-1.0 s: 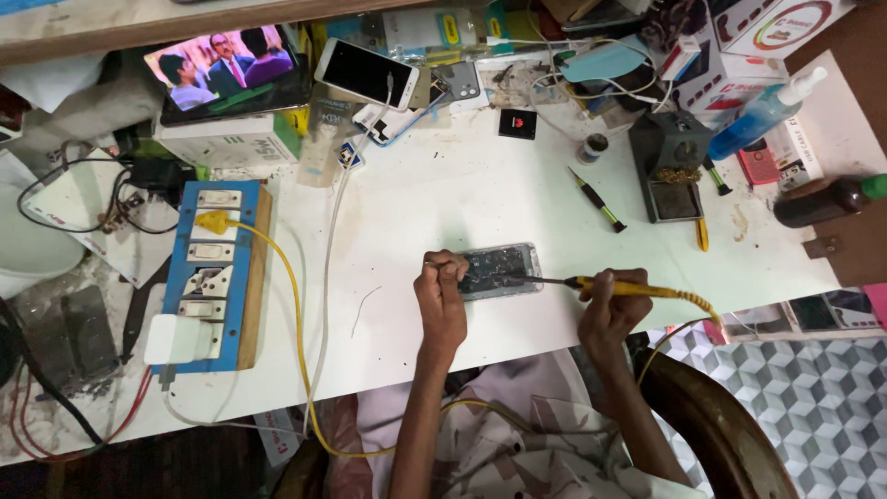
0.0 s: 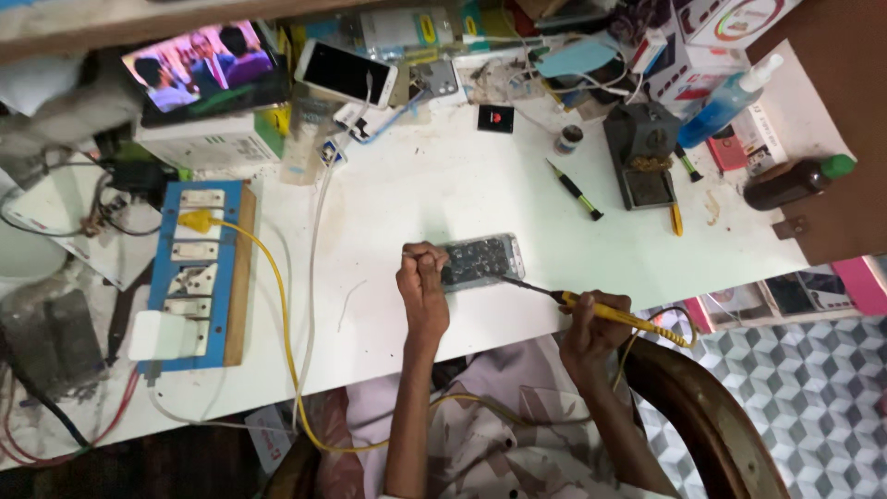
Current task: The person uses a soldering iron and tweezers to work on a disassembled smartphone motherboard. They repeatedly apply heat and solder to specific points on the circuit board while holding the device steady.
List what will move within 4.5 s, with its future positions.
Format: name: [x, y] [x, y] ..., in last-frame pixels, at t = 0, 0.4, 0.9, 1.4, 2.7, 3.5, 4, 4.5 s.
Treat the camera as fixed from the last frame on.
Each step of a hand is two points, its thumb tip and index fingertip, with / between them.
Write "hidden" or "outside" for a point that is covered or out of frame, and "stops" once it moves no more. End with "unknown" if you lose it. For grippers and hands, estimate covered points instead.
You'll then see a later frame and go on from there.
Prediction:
yellow soldering iron: [596, 308] [597, 276] [582, 262] [577, 259] [573, 243] stops
metal tweezers: [427, 259] [395, 257] [416, 249] [413, 237] [397, 212] [381, 234] [392, 230] [396, 234]
left hand: [425, 251]/[435, 261] [388, 251]/[403, 254] [395, 234]/[415, 243] [388, 223]/[407, 229] [378, 198]/[394, 204] [360, 222]/[376, 225] [377, 215]/[392, 217] [383, 224]/[402, 232]
right hand: [584, 293]/[591, 298] [594, 262]/[590, 270] [579, 246]/[573, 255] [571, 245]/[565, 254] [565, 231]/[557, 238] [561, 227]/[552, 235] stops

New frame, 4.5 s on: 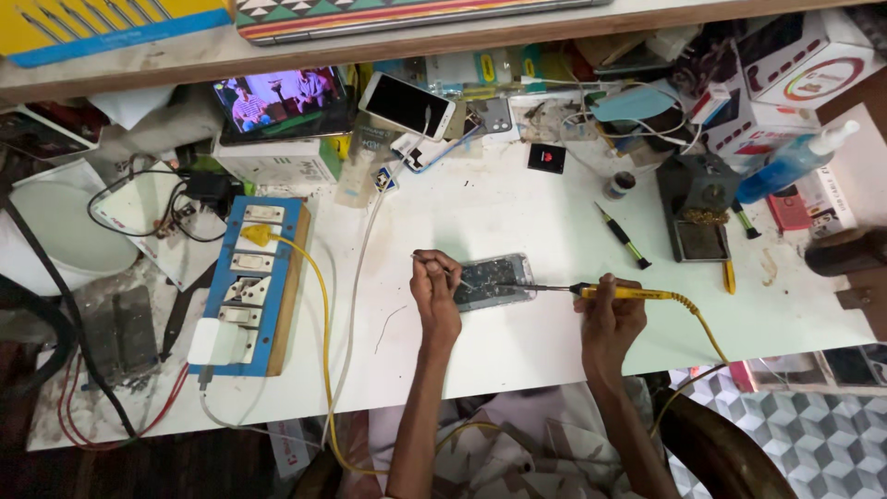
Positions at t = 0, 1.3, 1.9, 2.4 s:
left hand: [430, 258]/[446, 267] [446, 267]/[456, 277] [442, 264]/[453, 275] [439, 262]/[452, 273]

